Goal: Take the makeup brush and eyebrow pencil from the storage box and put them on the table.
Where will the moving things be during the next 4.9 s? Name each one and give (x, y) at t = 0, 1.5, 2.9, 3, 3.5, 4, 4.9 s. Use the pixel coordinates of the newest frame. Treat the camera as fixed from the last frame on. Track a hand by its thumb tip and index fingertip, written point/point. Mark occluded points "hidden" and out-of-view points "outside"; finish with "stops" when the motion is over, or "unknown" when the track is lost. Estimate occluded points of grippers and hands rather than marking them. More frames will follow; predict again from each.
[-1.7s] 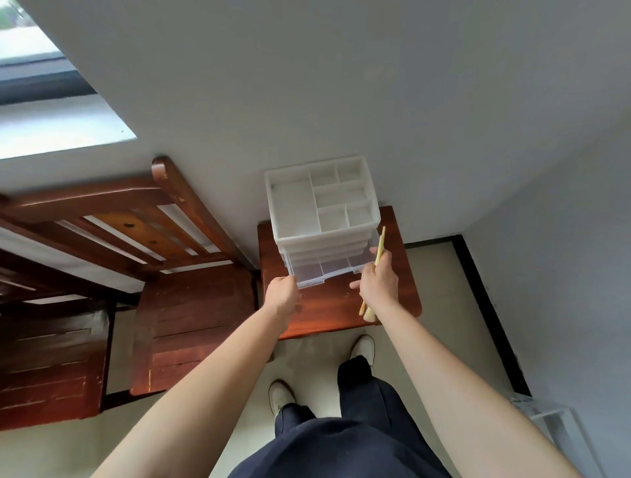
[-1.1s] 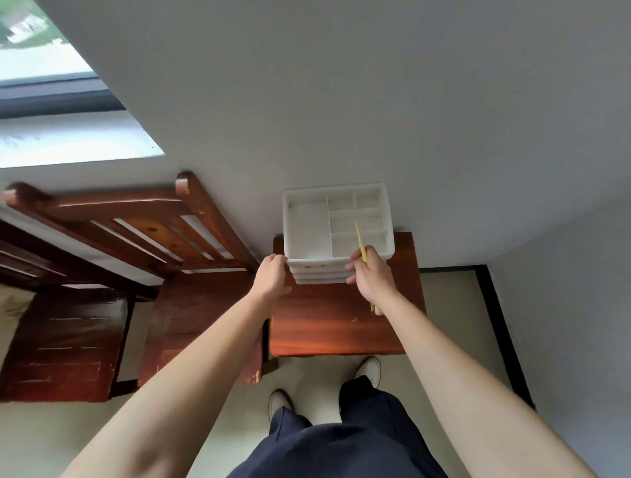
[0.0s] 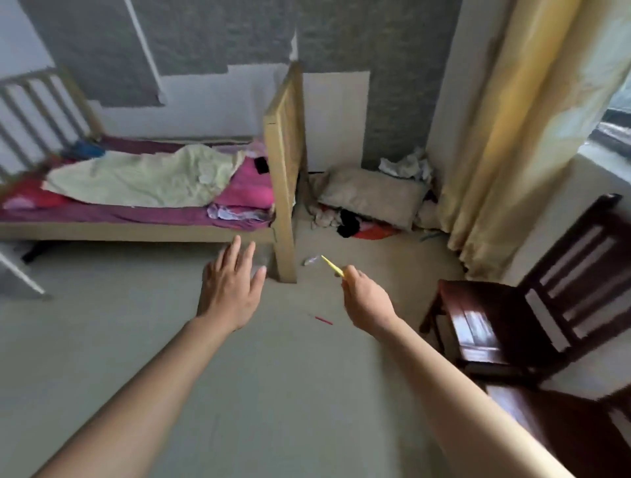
yellow makeup brushes: (337, 270) outside outside outside outside hidden hidden
left hand: (261, 267)/(250, 248) outside outside outside outside outside (93, 275)/(125, 261)
right hand: (346, 281)/(344, 278) outside outside outside outside outside (47, 334)/(35, 353)

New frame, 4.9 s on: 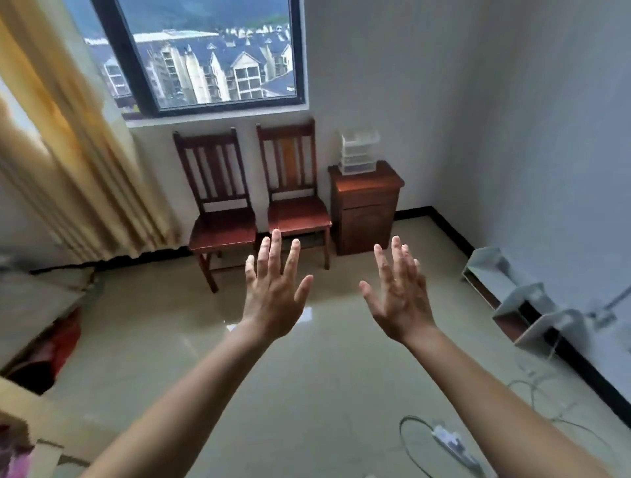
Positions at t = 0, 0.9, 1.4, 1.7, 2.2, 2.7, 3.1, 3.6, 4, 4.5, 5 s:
black eyebrow pencil with clear cap: hidden hidden hidden hidden hidden hidden (367, 137) (367, 137) (361, 147) (365, 143) (379, 130)
left hand: (308, 279)/(294, 246) (343, 153)/(335, 145) (353, 135)/(350, 125) (358, 133)/(353, 130) (350, 148)/(350, 140) (350, 150)/(351, 138) (349, 151)/(350, 139) (351, 157)/(349, 164) (349, 163)/(351, 162) (349, 162)/(351, 164) (375, 160)/(365, 162)
right hand: (365, 285)/(381, 248) (369, 156)/(377, 142) (375, 141)/(384, 133) (373, 148)/(376, 148) (363, 159)/(362, 159) (366, 168)/(366, 170) (368, 165)/(369, 169) (373, 157)/(370, 159) (362, 165)/(363, 169) (367, 162)/(366, 166) (380, 154)/(383, 154)

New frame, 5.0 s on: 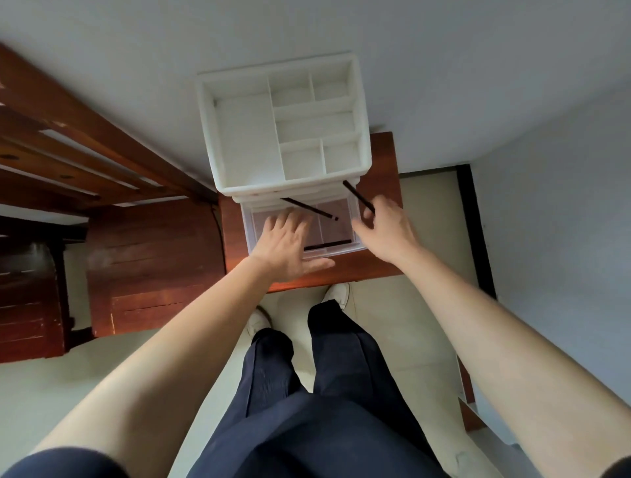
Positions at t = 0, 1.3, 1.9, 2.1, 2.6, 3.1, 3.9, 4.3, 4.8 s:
clear plastic drawer: (306, 229) (306, 229) (299, 219) (302, 207) stops
black eyebrow pencil with clear cap: (362, 199) (367, 218) (362, 250) (356, 226) (348, 240) (116, 354) hidden hidden hidden
pair of black eyebrow pencils: (317, 227) (322, 248) (271, 238) (267, 231) (258, 234) outside outside outside outside
left hand: (331, 257)/(308, 213) (330, 257)/(306, 247) (278, 238)/(254, 246) (255, 234)/(250, 231) (253, 238)/(249, 227) outside outside outside outside
right hand: (355, 218)/(368, 218) (361, 218)/(362, 229) (351, 227)/(350, 229) (352, 208)/(348, 202) (344, 216)/(337, 212) (120, 279)/(117, 287) outside outside outside

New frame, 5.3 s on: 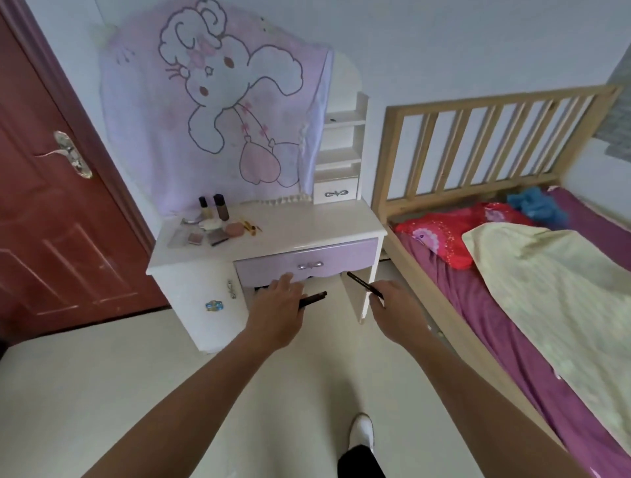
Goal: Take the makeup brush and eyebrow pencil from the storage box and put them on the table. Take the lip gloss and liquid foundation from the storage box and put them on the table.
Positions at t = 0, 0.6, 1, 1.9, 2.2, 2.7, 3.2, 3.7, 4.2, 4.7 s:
black eyebrow pencil with clear cap: (374, 291) (307, 170) (278, 173) (250, 182) (250, 182) hidden hidden hidden hidden hidden
pair of black eyebrow pencils: (307, 301) (266, 170) (251, 179) (248, 184) (248, 184) hidden hidden hidden hidden hidden
left hand: (301, 303)/(298, 288) (266, 188)/(263, 201) (257, 201)/(256, 203) (267, 172)/(266, 172) (326, 152)/(331, 141) (590, 363)/outside unknown
right hand: (374, 294)/(368, 291) (309, 191)/(305, 192) (284, 196)/(282, 197) (298, 186)/(302, 187) (357, 175)/(378, 166) outside unknown

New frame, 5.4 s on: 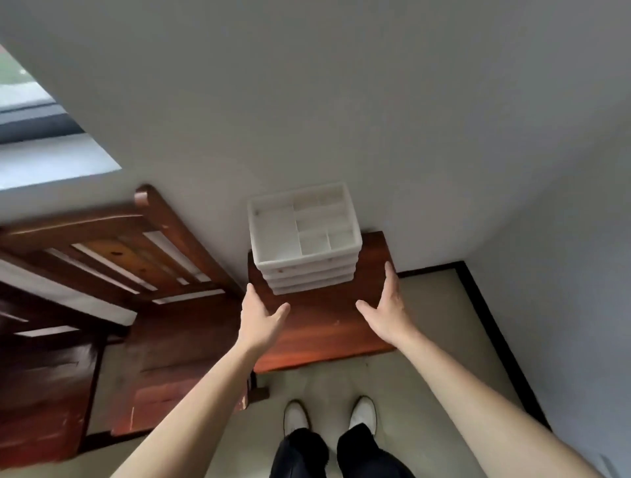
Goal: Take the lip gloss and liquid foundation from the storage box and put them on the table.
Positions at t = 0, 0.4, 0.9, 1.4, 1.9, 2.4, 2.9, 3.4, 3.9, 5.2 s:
clear plastic drawer: (314, 285) (313, 284) (318, 297) (319, 312) (319, 313) (320, 311) (318, 311) (318, 311) (309, 294) hidden
pink lip gloss tube: hidden hidden hidden (289, 302) (289, 302) (292, 307) (334, 294) (350, 299) (344, 281) hidden
beige foundation bottle with black cap: hidden hidden hidden (295, 325) (295, 325) (299, 325) (348, 302) (361, 307) (356, 283) hidden
small white-labelled bottle with black cap: hidden hidden hidden (302, 330) (302, 330) (302, 330) (317, 327) (312, 334) (263, 305) hidden
left hand: (287, 304)/(248, 285) (293, 294)/(274, 275) (298, 317)/(272, 308) (288, 336)/(272, 325) (285, 333)/(281, 315) (278, 329)/(275, 317) (330, 330)/(312, 329) (321, 340)/(305, 335) (277, 295)/(270, 311) unknown
right hand: (359, 301)/(389, 263) (342, 292)/(354, 262) (342, 314)/(360, 291) (354, 328)/(365, 310) (318, 314)/(317, 304) (299, 324)/(306, 316) (350, 303)/(363, 303) (362, 310)/(369, 312) (356, 278)/(357, 282) unknown

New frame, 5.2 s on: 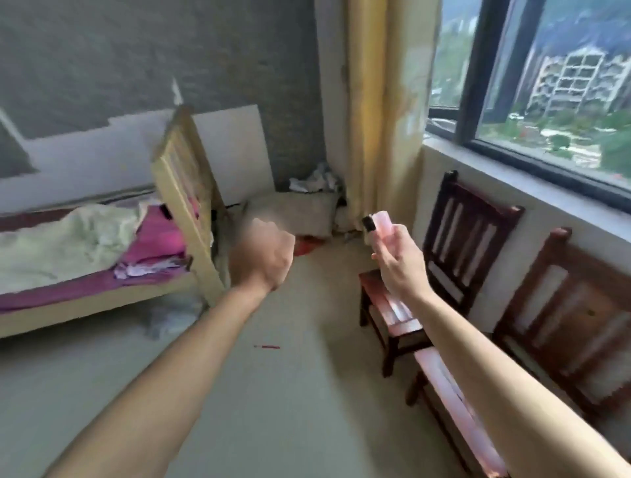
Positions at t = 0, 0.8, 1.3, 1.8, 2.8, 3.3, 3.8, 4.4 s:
pink lip gloss tube: (385, 226) outside outside outside outside outside outside outside
beige foundation bottle with black cap: (373, 230) outside outside outside outside outside outside outside
left hand: (284, 233)/(277, 248) outside outside outside outside outside outside outside
right hand: (373, 232)/(384, 248) outside outside outside outside outside outside outside

